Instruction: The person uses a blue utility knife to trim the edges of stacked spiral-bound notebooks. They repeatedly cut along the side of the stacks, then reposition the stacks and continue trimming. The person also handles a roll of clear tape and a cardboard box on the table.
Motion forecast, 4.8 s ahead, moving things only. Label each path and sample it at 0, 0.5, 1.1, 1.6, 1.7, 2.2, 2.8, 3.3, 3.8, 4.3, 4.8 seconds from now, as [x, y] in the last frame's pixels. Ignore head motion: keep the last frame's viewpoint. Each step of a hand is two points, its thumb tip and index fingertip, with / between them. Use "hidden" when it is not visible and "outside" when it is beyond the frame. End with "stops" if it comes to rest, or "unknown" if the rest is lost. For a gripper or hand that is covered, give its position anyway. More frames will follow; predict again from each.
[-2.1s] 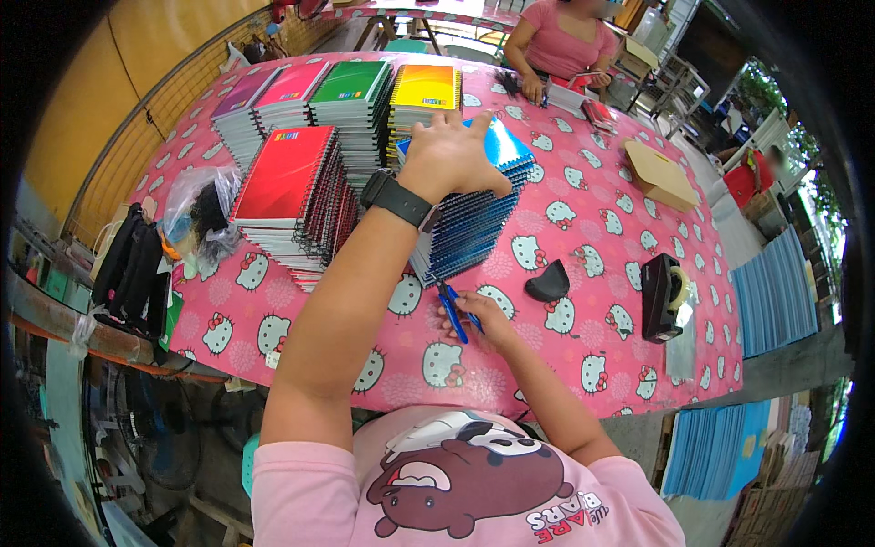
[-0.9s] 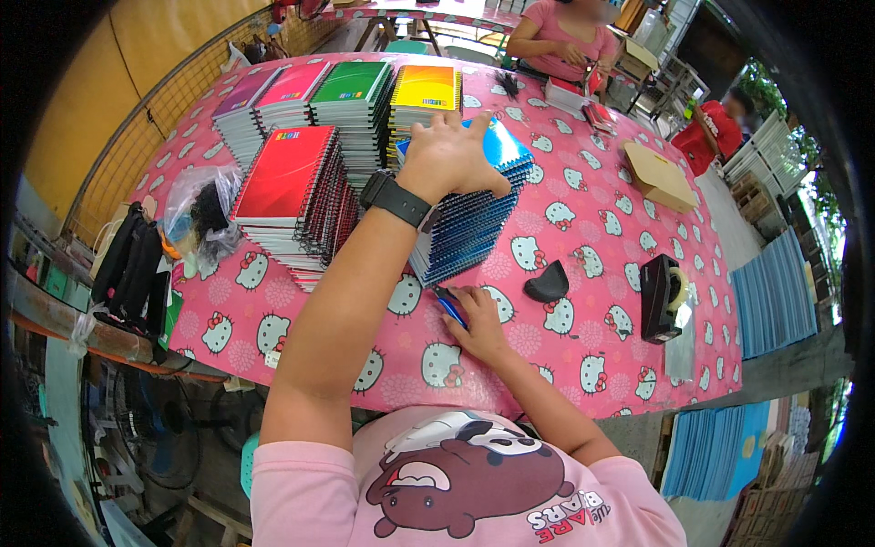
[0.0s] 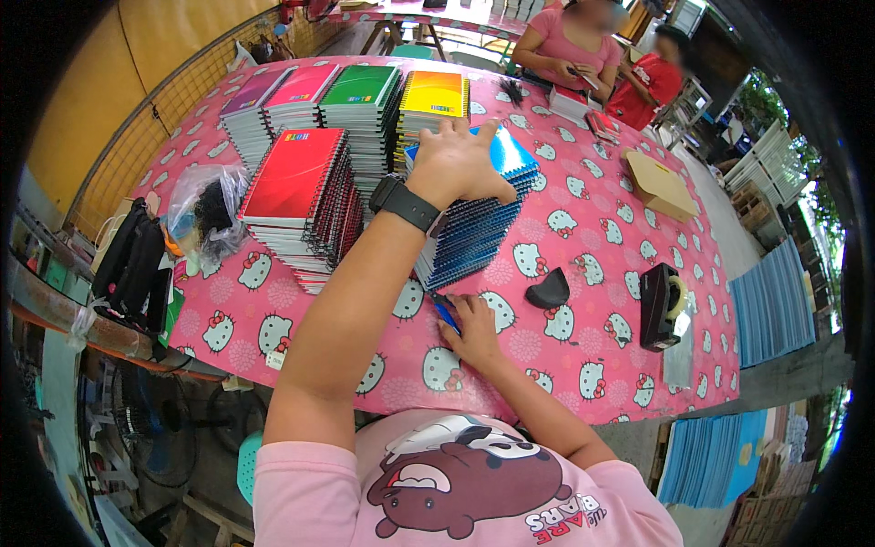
blue-handled cutting pliers: [444, 312] [452, 316] [451, 312] [453, 312] [452, 312] [450, 314] [460, 313] [447, 311] [454, 309] [448, 308] [463, 308]
right hand: [444, 325]/[452, 297] [452, 311]/[447, 312] [448, 324]/[454, 299] [450, 326]/[457, 299] [448, 327]/[456, 298] [448, 329]/[455, 302] [457, 305]/[448, 309] [447, 328]/[455, 299] [454, 322]/[457, 304] [448, 325]/[452, 304] [460, 321]/[469, 296]

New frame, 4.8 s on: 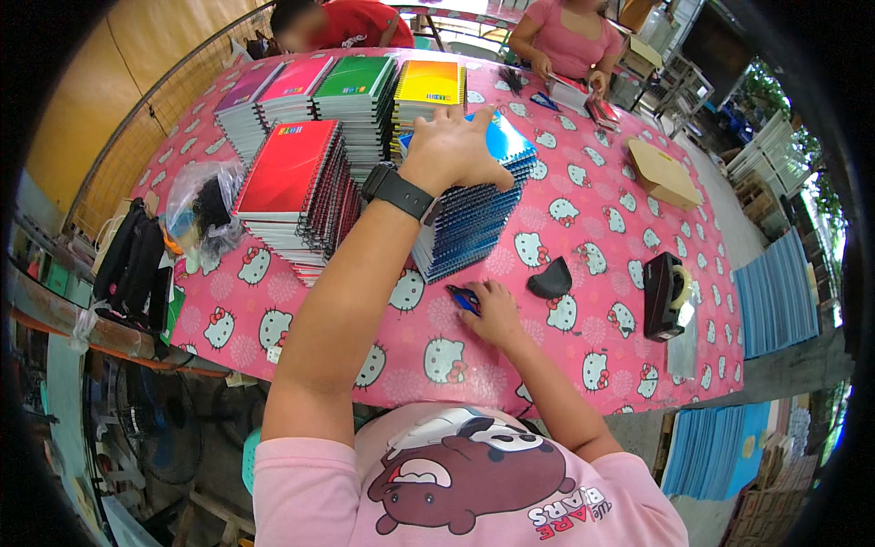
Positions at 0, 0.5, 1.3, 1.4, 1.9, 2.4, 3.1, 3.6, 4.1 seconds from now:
blue-handled cutting pliers: [463, 298] [522, 316] [532, 317] stops
stack of blue spiral notebooks: [470, 202] [470, 202] [446, 197] [444, 197] [478, 222] [482, 229] [469, 225] stops
left hand: [502, 185]/[483, 106] [476, 67]/[453, 50] [407, 260]/[408, 246] [404, 256]/[405, 243] [427, 304]/[426, 282] [428, 286]/[414, 254] [423, 286]/[419, 267] [415, 313]/[402, 283] [416, 294]/[416, 264]
right hand: [462, 312]/[471, 286] [514, 326]/[534, 300] [459, 279]/[459, 266] [460, 275]/[458, 266] [496, 272]/[478, 277] [502, 275]/[485, 281] [506, 274]/[489, 272] [494, 242]/[474, 242] [464, 300]/[460, 289]

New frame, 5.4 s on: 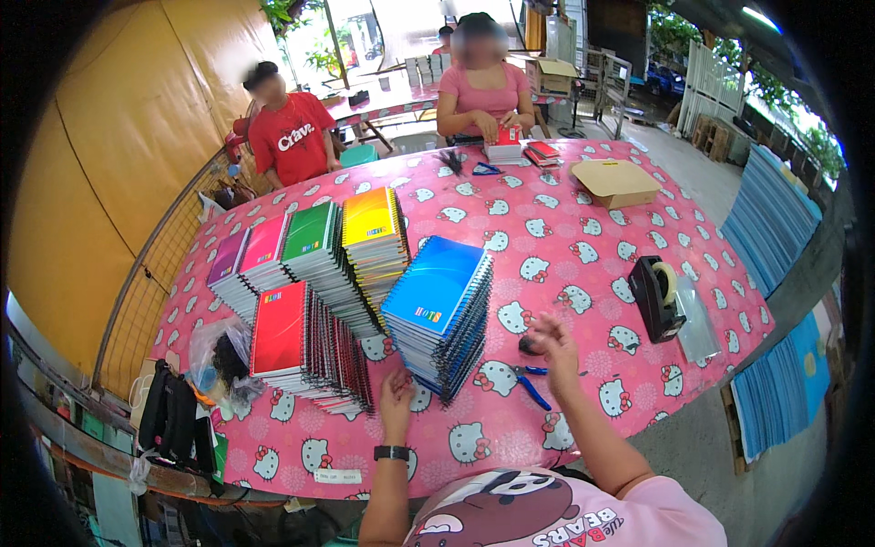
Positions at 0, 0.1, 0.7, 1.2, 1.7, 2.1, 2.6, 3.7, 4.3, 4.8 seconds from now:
blue-handled cutting pliers: [529, 380] [529, 380] [529, 380] [529, 380] [529, 380] [529, 380] [529, 380] [590, 331] [539, 254] [505, 256]
left hand: [410, 387]/[397, 370] [410, 387]/[398, 373] [411, 388]/[414, 383] [407, 389]/[397, 379] [408, 391]/[398, 383] [408, 388]/[398, 380] [409, 387]/[400, 379] [410, 391]/[398, 378] [384, 313]/[377, 288] [381, 289]/[400, 276]
right hand: [537, 338]/[540, 317] [556, 328]/[555, 313] [584, 355]/[593, 336] [583, 356]/[592, 339] [587, 354]/[594, 337] [587, 351]/[594, 336] [581, 352]/[590, 337] [579, 356]/[568, 340] [509, 267]/[514, 255] [481, 252]/[489, 245]

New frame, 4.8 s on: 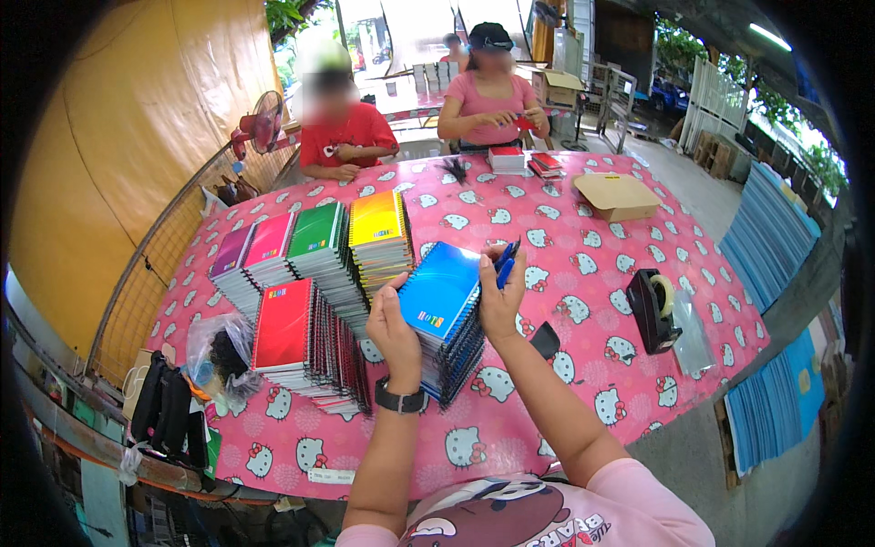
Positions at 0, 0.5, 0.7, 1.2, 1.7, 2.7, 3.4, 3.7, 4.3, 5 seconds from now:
blue-handled cutting pliers: [507, 263] [535, 264] [537, 304] [517, 346] [483, 352] [482, 357] stops
left hand: [386, 290]/[404, 278] [366, 304]/[372, 285] [421, 355]/[401, 346] [455, 357]/[432, 358] [447, 359]/[432, 346] [442, 365]/[430, 352] [440, 363]/[429, 350] [443, 366]/[429, 354] [428, 362]/[419, 349] [443, 370]/[433, 356]
right hand: [484, 258]/[492, 252] [506, 263]/[519, 252] [514, 311]/[526, 292] [506, 356]/[511, 334] [496, 368]/[495, 329] [494, 375]/[494, 338] [492, 382]/[491, 356] [498, 374]/[495, 336] [497, 375]/[495, 339] [498, 380]/[497, 351]

